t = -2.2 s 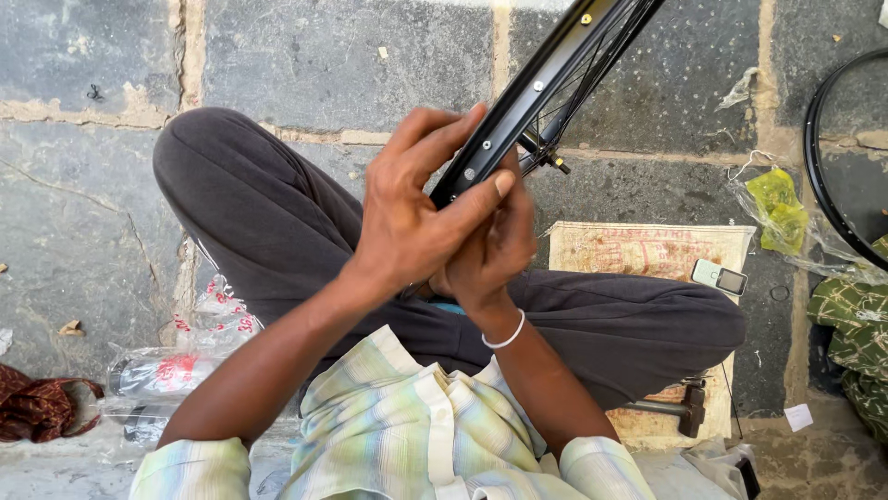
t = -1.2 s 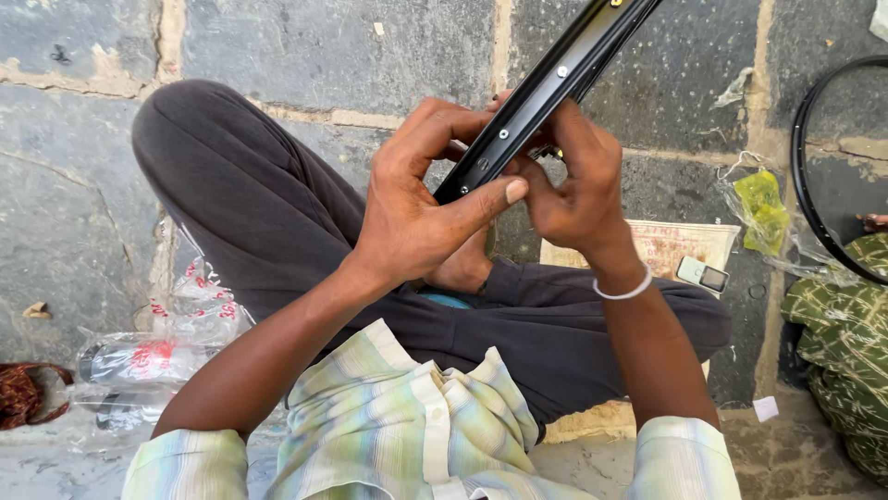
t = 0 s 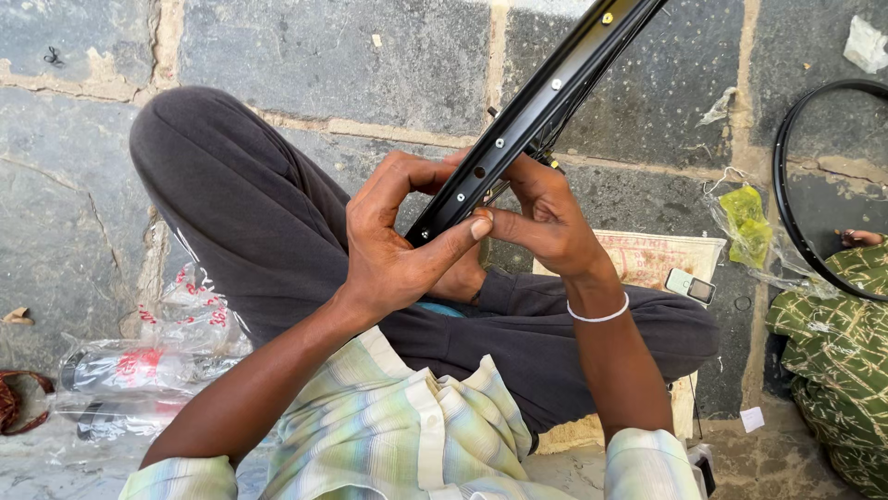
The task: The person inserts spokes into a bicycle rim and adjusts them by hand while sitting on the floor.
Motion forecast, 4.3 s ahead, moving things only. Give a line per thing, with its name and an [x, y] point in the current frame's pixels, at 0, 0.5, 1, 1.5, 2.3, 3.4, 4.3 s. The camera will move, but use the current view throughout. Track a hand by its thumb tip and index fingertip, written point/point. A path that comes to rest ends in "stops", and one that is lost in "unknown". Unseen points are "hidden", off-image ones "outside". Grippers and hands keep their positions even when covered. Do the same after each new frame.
black spoked bicycle wheel: [527, 122] [532, 128] [563, 131] [605, 167] [547, 190] [560, 178] [555, 166]
left hand: [483, 222]/[458, 180] [489, 233]/[458, 204] [519, 237]/[506, 181] [565, 184]/[552, 126] [526, 133]/[503, 172] [531, 130]/[509, 167] [564, 75]/[517, 126]
right hand: [482, 226]/[467, 166] [498, 220]/[466, 179] [524, 198]/[526, 179] [646, 128]/[629, 137] [629, 161]/[613, 150] [645, 155]/[625, 145] [639, 154]/[621, 151]

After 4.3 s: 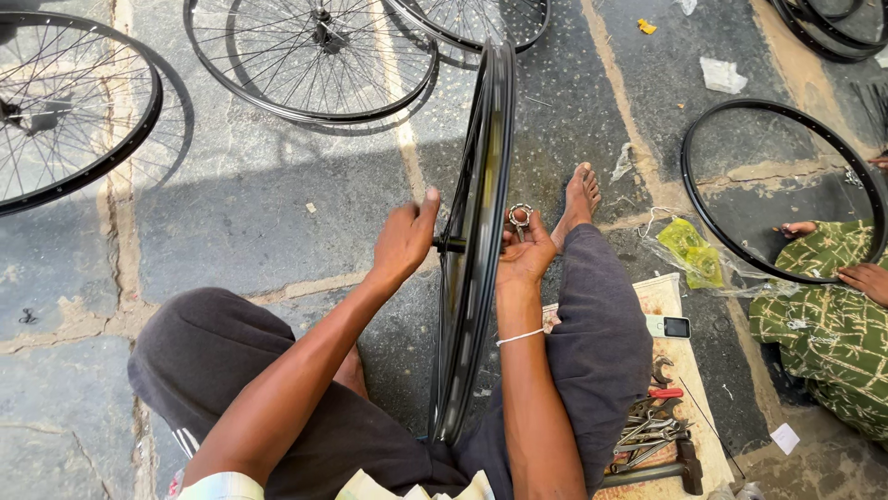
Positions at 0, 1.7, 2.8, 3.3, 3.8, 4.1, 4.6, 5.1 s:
black spoked bicycle wheel: [25, 111] [25, 111] [254, 139] [506, 229] [492, 261] [489, 215] [486, 222] [488, 226]
round metal spoke wrench: [520, 215] [573, 277] [557, 184] [556, 290] [563, 202] [545, 196] [541, 211] [538, 226]
right hand: [539, 212]/[524, 215] [593, 268]/[567, 271] [574, 193]/[560, 198] [566, 276]/[556, 280] [576, 203]/[559, 203] [567, 192]/[548, 195] [555, 206]/[539, 211] [553, 222]/[538, 228]

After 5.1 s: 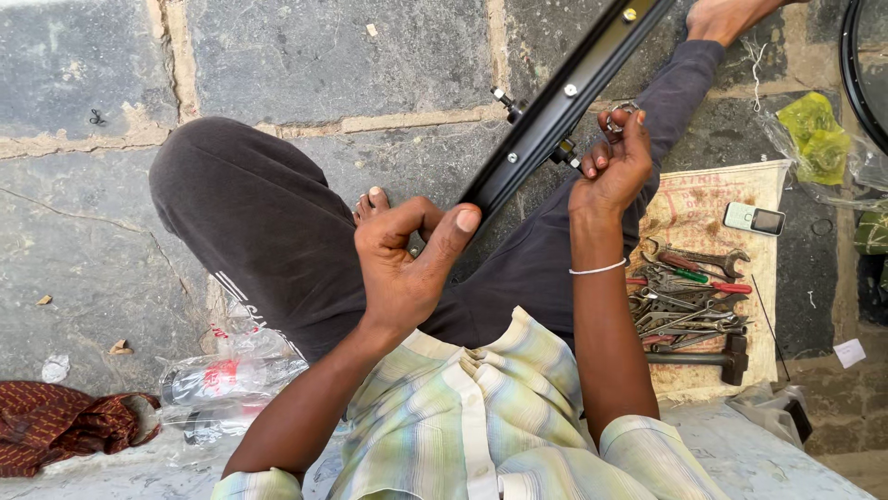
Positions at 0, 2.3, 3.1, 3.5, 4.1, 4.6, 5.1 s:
black spoked bicycle wheel: [541, 128] [568, 146] [543, 126] [541, 116] [544, 123] stops
round metal spoke wrench: [622, 117] hidden [480, 214] [490, 208] [498, 210] hidden hidden
left hand: [466, 213]/[440, 251] [479, 229]/[480, 190] [453, 214]/[438, 198] [463, 203]/[442, 175] [474, 197]/[458, 182] [483, 203]/[465, 183] [483, 198]/[466, 180]

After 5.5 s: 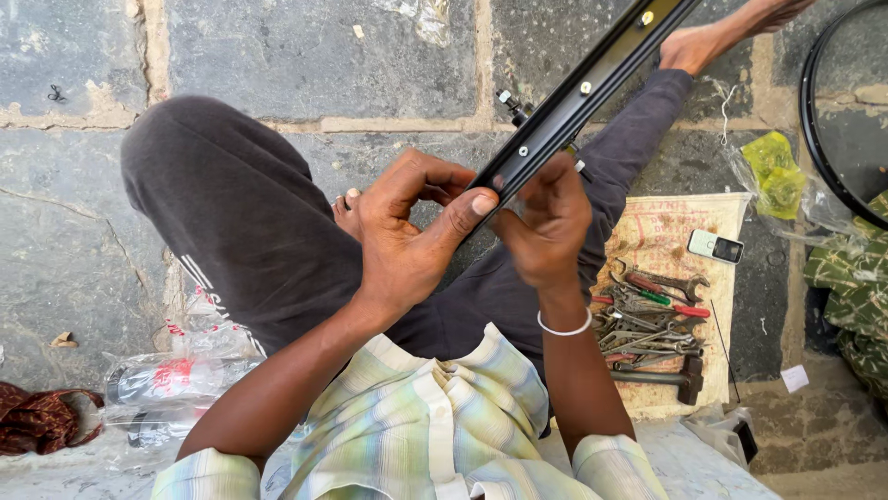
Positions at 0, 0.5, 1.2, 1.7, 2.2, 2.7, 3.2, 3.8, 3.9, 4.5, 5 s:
black spoked bicycle wheel: [552, 125] [576, 135] [571, 124] [565, 132] [557, 121] [558, 122] [542, 122] [535, 120] [536, 119] [530, 119] [541, 121]
left hand: [490, 200]/[470, 179] [500, 200]/[476, 193] [493, 193]/[490, 191] [476, 203]/[471, 191] [474, 202]/[475, 189] [463, 205]/[467, 175] [449, 199]/[466, 151] [446, 195]/[460, 152] [447, 193]/[460, 150] [441, 195]/[452, 151] [444, 202]/[456, 152]
right hand: [481, 212]/[502, 180] [528, 217]/[518, 192] [513, 207]/[525, 175] [541, 191]/[546, 164] [514, 205]/[525, 161] [514, 202]/[501, 173] [477, 214]/[508, 173] [456, 189]/[500, 191] [458, 192]/[500, 190] [478, 205]/[487, 169] [485, 205]/[487, 174]

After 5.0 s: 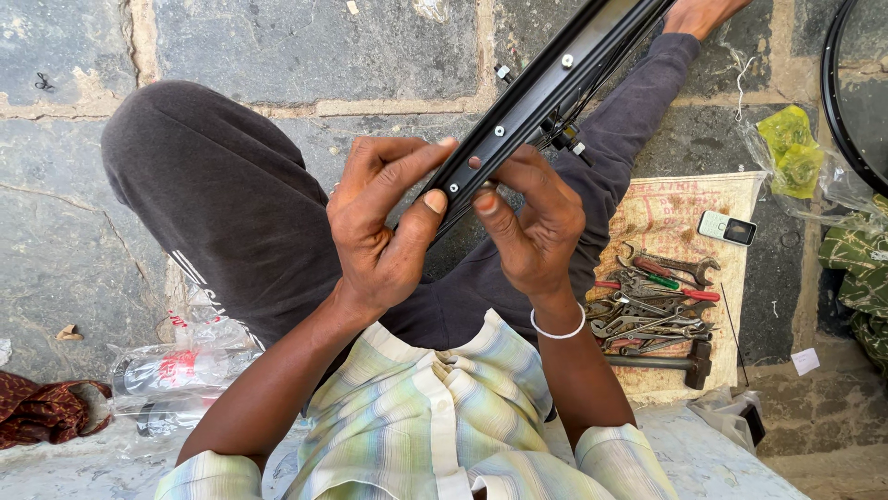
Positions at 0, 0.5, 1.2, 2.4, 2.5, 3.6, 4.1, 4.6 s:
black spoked bicycle wheel: [534, 108] [534, 111] [545, 126] [551, 125] [547, 128] [545, 136] [543, 135] [545, 129]
round metal spoke wrench: [487, 186] [497, 189] [510, 192] hidden hidden hidden hidden [504, 197]
left hand: [435, 197]/[444, 143] [435, 197]/[442, 171] [489, 209]/[467, 155] [510, 231]/[458, 159] [510, 231]/[449, 157] [512, 241]/[458, 179] [501, 244]/[452, 198] [499, 210]/[463, 138]
right hand: [478, 199]/[480, 165] [460, 219]/[481, 166] [499, 214]/[516, 186] [496, 219]/[489, 144] [489, 219]/[486, 151] [502, 227]/[502, 162] [476, 233]/[489, 169] [505, 224]/[513, 199]

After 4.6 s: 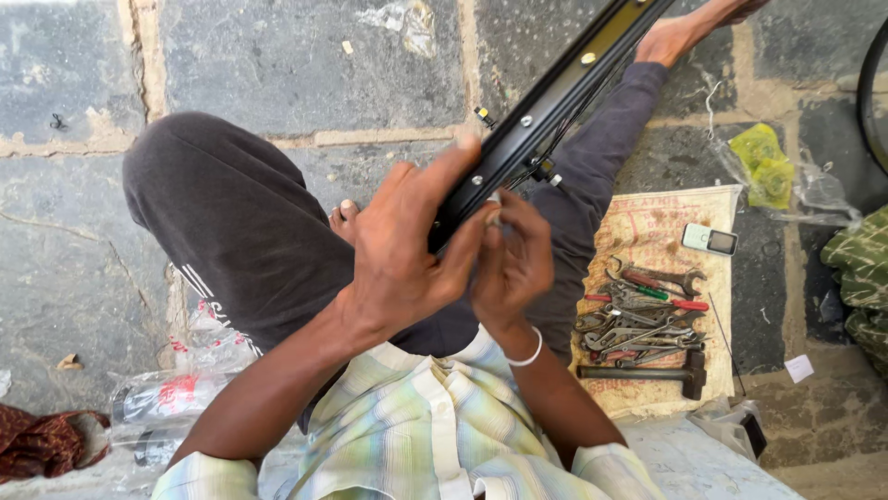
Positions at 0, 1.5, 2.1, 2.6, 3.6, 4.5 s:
black spoked bicycle wheel: [527, 139] [513, 137] [513, 139] [512, 138] [491, 141] [512, 144]
round metal spoke wrench: [494, 206] [446, 242] [456, 243] [461, 230] [465, 222] hidden
left hand: [488, 215]/[452, 148] [446, 259]/[427, 236] [455, 261]/[432, 233] [455, 259]/[431, 227] [464, 245]/[422, 196] [475, 245]/[431, 193]
right hand: [495, 231]/[503, 207] [454, 241]/[449, 210] [448, 246]/[456, 205] [439, 238]/[448, 181] [472, 238]/[479, 190] [460, 231]/[459, 184]

